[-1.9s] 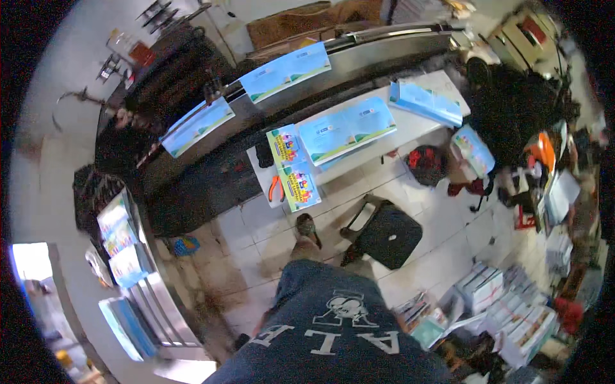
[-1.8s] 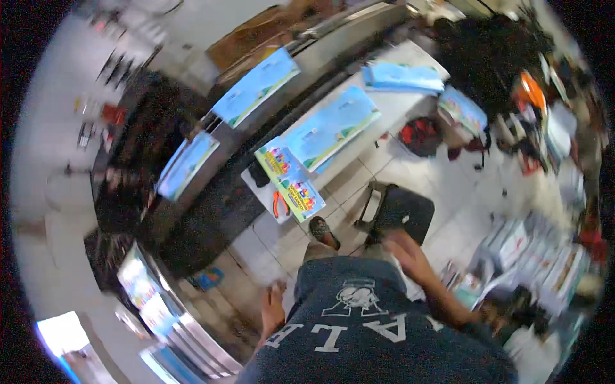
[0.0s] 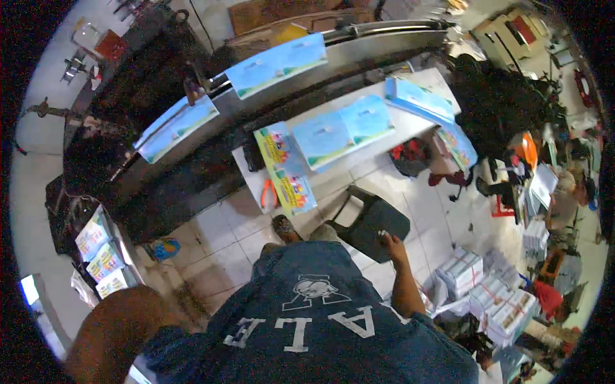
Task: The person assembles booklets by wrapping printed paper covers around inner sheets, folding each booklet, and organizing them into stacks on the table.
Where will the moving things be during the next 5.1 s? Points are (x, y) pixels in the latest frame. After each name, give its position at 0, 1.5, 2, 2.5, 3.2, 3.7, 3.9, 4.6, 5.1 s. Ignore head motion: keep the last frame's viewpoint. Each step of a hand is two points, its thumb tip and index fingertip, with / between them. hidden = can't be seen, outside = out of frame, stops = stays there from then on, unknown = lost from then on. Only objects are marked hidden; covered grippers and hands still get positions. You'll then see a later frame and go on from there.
blue booklet: (343, 130) (343, 130) (343, 130) (343, 130) (344, 118) (340, 117) (341, 116) (326, 70) (276, 49)
right hand: (388, 235)/(385, 241) (370, 144)/(373, 144) (360, 138)/(359, 134) (378, 163)/(371, 146) (351, 97)/(341, 90) (338, 90)/(327, 83) (338, 87)/(330, 83) (353, 34)/(346, 27) (302, 55)/(287, 50)

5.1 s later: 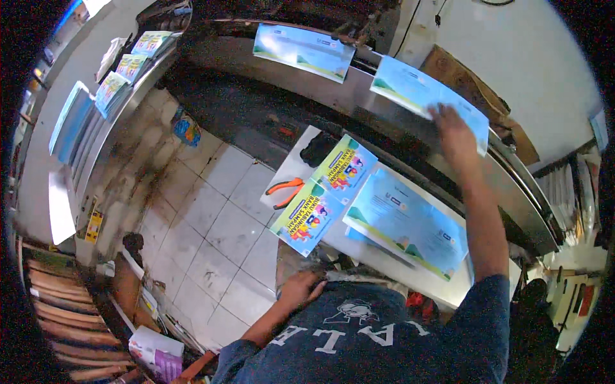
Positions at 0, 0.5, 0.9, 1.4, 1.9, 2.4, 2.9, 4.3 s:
blue booklet: (430, 99) (300, 52) (300, 52) (300, 52) (300, 52) (300, 52) hidden hidden
blue booklet: (407, 221) (405, 220) (402, 222) (451, 39) (441, 113) stops
blue booklet: hidden hidden hidden (414, 218) (412, 213) (403, 225) (502, 71) (308, 54)
blue booklet: hidden hidden hidden hidden hidden hidden (417, 219) (431, 188)
right hand: (445, 125)/(439, 107) (409, 269)/(416, 237) (454, 226)/(448, 214) (487, 82)/(478, 60) (413, 250)/(422, 221) (443, 238)/(436, 224) (533, 95)/(526, 75) (483, 179)/(483, 170)

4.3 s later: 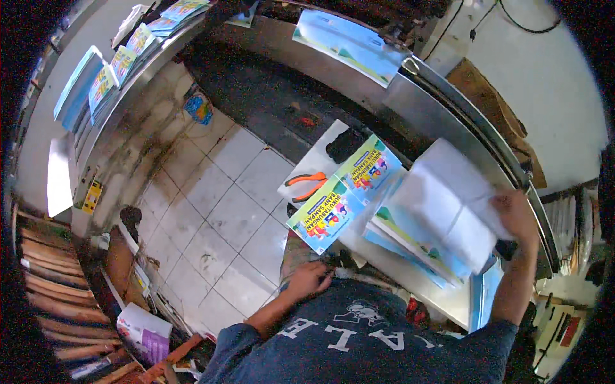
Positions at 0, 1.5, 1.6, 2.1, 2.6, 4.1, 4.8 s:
blue booklet: (454, 204) (339, 41) (339, 41) (339, 41) (339, 41) hidden hidden
blue booklet: hidden (434, 225) (442, 212) (468, 74) (459, 118) stops
blue booklet: hidden hidden hidden (428, 229) (424, 226) (335, 41) (335, 41)
right hand: (501, 202)/(502, 193) (469, 233)/(473, 219) (490, 207)/(495, 197) (496, 122)/(492, 100) (414, 271)/(431, 236) (429, 248)/(445, 213) (474, 225)/(475, 216)

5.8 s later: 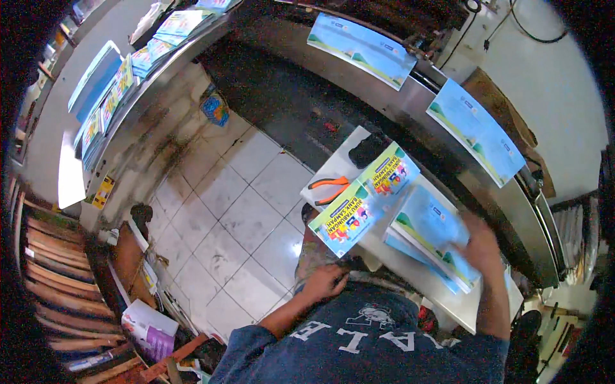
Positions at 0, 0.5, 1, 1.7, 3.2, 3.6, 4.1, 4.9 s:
blue booklet: (434, 230) (435, 235) (537, 79) (492, 142) (492, 142) (492, 142) hidden hidden
blue booklet: hidden hidden (445, 236) (441, 234) (365, 48) stops
blue booklet: hidden hidden hidden hidden (437, 228) (439, 234) (471, 211) (481, 132)
right hand: (453, 245)/(464, 210) (467, 259)/(465, 241) (548, 134)/(546, 112) (442, 279)/(453, 249) (450, 262)/(465, 225) (461, 270)/(459, 246) (521, 214)/(520, 202) (443, 271)/(457, 236)

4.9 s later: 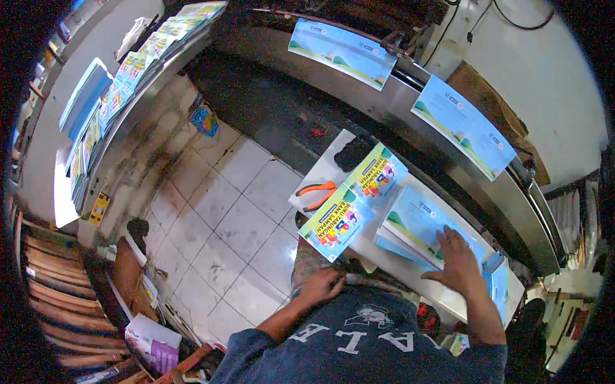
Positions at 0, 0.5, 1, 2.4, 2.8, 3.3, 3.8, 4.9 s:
blue booklet: (432, 228) (436, 228) (513, 124) (344, 51) (344, 51) (344, 51) (344, 51) hidden
blue booklet: hidden hidden (436, 232) (459, 207) (508, 72) (467, 127) stops
blue booklet: hidden hidden hidden hidden (435, 232) (434, 230) (440, 224) (464, 125)
right hand: (435, 266)/(445, 231) (475, 236)/(476, 222) (550, 156)/(550, 138) (505, 209)/(506, 197) (528, 128)/(527, 108) (434, 269)/(445, 232) (478, 231)/(479, 221) (435, 259)/(445, 230)

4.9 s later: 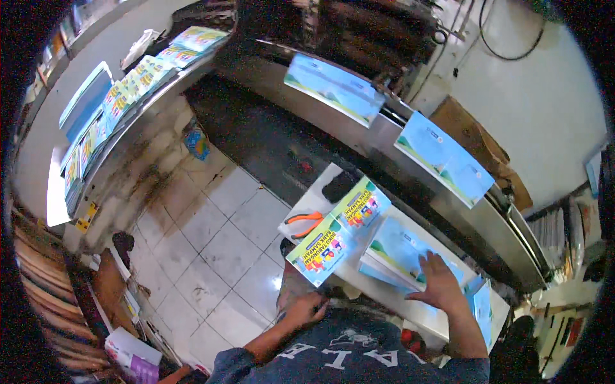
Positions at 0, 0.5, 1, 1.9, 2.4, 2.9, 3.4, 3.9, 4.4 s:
blue booklet: (411, 254) (415, 255) (491, 96) (331, 88) (331, 88) (331, 88) (331, 88) (331, 88) hidden
blue booklet: hidden hidden (417, 256) (408, 262) (498, 151) (448, 162) (338, 90) stops
blue booklet: hidden hidden hidden hidden (415, 258) (415, 258) (413, 256) (414, 259) (465, 132)
right hand: (416, 284)/(425, 256) (458, 254)/(461, 241) (515, 152)/(515, 132) (432, 282)/(431, 262) (524, 179)/(524, 159) (459, 193)/(447, 171) (427, 252)/(432, 230) (454, 265)/(453, 256) (483, 167)/(476, 143)

